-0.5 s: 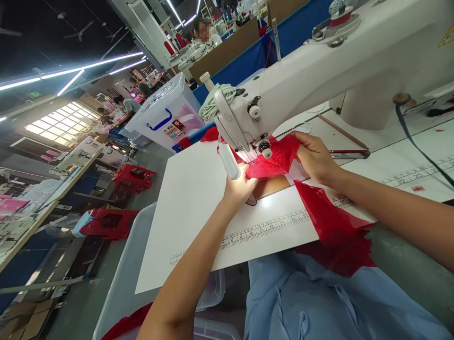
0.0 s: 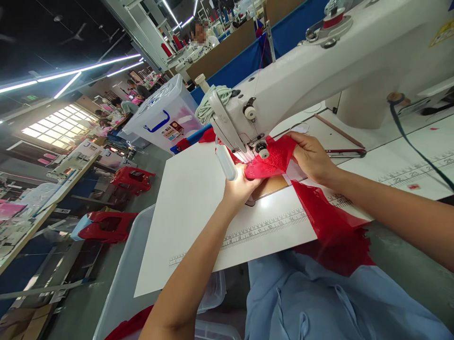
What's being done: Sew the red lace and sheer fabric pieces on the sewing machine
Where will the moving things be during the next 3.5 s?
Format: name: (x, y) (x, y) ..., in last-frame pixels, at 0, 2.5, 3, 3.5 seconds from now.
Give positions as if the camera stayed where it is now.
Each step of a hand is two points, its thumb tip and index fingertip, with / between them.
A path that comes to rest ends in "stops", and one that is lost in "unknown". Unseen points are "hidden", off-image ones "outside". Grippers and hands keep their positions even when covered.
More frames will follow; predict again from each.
red lace and sheer fabric garment piece: (274, 161) (275, 191) stops
left hand: (257, 176)/(250, 179) (273, 201)/(259, 179) (278, 209)/(263, 184) (279, 208)/(261, 181)
right hand: (284, 144)/(284, 152) (274, 179)/(270, 182) unknown

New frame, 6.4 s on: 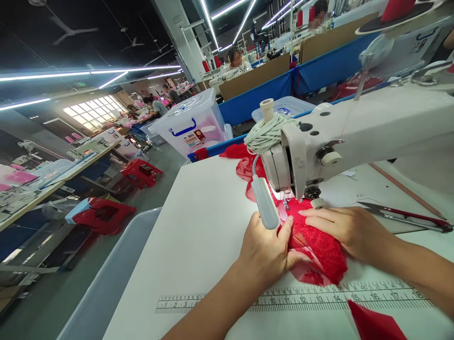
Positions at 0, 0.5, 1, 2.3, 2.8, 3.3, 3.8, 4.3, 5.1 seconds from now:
red lace and sheer fabric garment piece: (316, 246) (316, 251) (310, 242) (310, 221) (311, 221) (306, 226) (307, 229) (310, 244) (308, 242)
left hand: (317, 261)/(289, 220) (308, 274)/(290, 260) (280, 236)/(290, 242) (296, 217)/(285, 226) (293, 219)/(284, 229) (299, 244)/(292, 234) (289, 235)/(287, 244) (300, 245)/(296, 241) (317, 288)/(298, 231)
right hand: (322, 223)/(306, 226) (322, 238)/(310, 242) (318, 239)/(324, 252) (335, 219)/(319, 215) (328, 223)/(311, 211) (323, 226)/(343, 241) (320, 239)/(328, 250) (336, 242)/(306, 240) (333, 243)/(308, 234)

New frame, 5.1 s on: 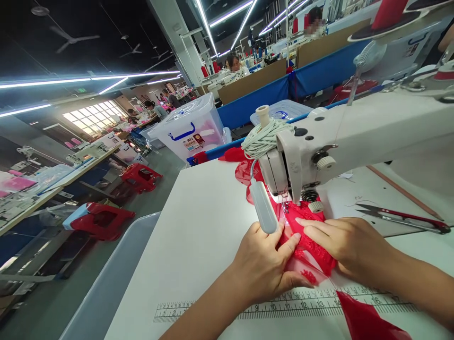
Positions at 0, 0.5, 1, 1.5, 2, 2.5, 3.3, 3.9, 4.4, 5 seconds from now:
red lace and sheer fabric garment piece: (308, 246) (307, 244) (307, 242) (306, 238) (309, 243) (306, 238) (306, 233) (305, 233) stops
left hand: (317, 293)/(297, 234) (313, 286)/(297, 234) (313, 276)/(295, 229) (313, 271)/(293, 225) (318, 284)/(294, 230) (313, 272)/(291, 226) (293, 244)/(295, 247) (295, 235)/(289, 239) (291, 226)/(282, 244) (290, 236)/(290, 245)
right hand: (333, 246)/(307, 237) (331, 243)/(311, 240) (323, 235)/(312, 238) (322, 230)/(303, 227) unknown

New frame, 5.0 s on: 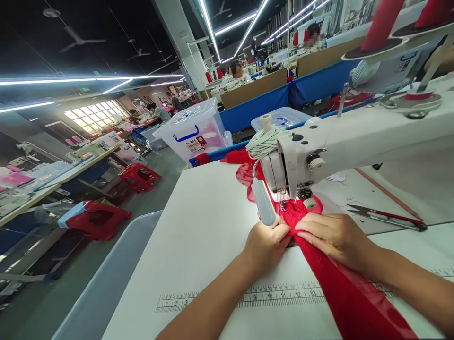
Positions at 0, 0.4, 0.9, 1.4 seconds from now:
left hand: (287, 232)/(287, 240) (287, 238)/(293, 239) (307, 275)/(293, 234) (308, 275)/(295, 233)
right hand: (305, 230)/(296, 231) (329, 234)/(305, 234) (328, 236)/(302, 232) (327, 234)/(302, 231)

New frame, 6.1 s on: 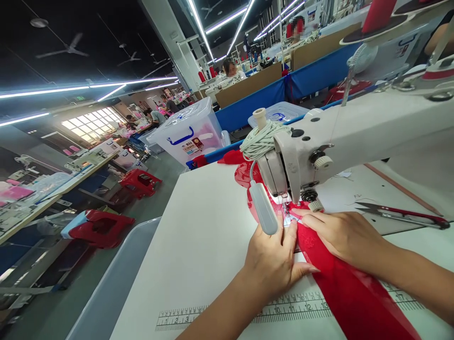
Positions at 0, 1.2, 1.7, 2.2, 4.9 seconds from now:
red lace and sheer fabric garment piece: (312, 246) (298, 225) (296, 223) (314, 249) (321, 294)
left hand: (326, 275)/(294, 222) (261, 183)/(257, 173) (247, 158)/(240, 154) (269, 235)/(274, 215) (301, 278)/(319, 268)
right hand: (314, 226)/(296, 217) (320, 213)/(298, 212) (306, 213)/(293, 203) (321, 213)/(309, 217) unknown

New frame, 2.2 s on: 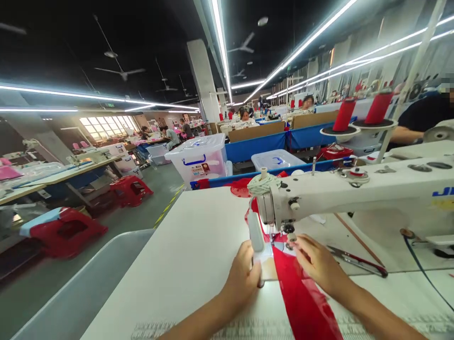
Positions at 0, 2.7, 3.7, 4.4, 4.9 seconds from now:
red lace and sheer fabric garment piece: (291, 279) (289, 305) (287, 318) (289, 326) (294, 305)
left hand: (257, 260)/(263, 243) (276, 290)/(291, 287) (276, 289)/(277, 300) (279, 292)/(279, 283) (291, 328)/(284, 301)

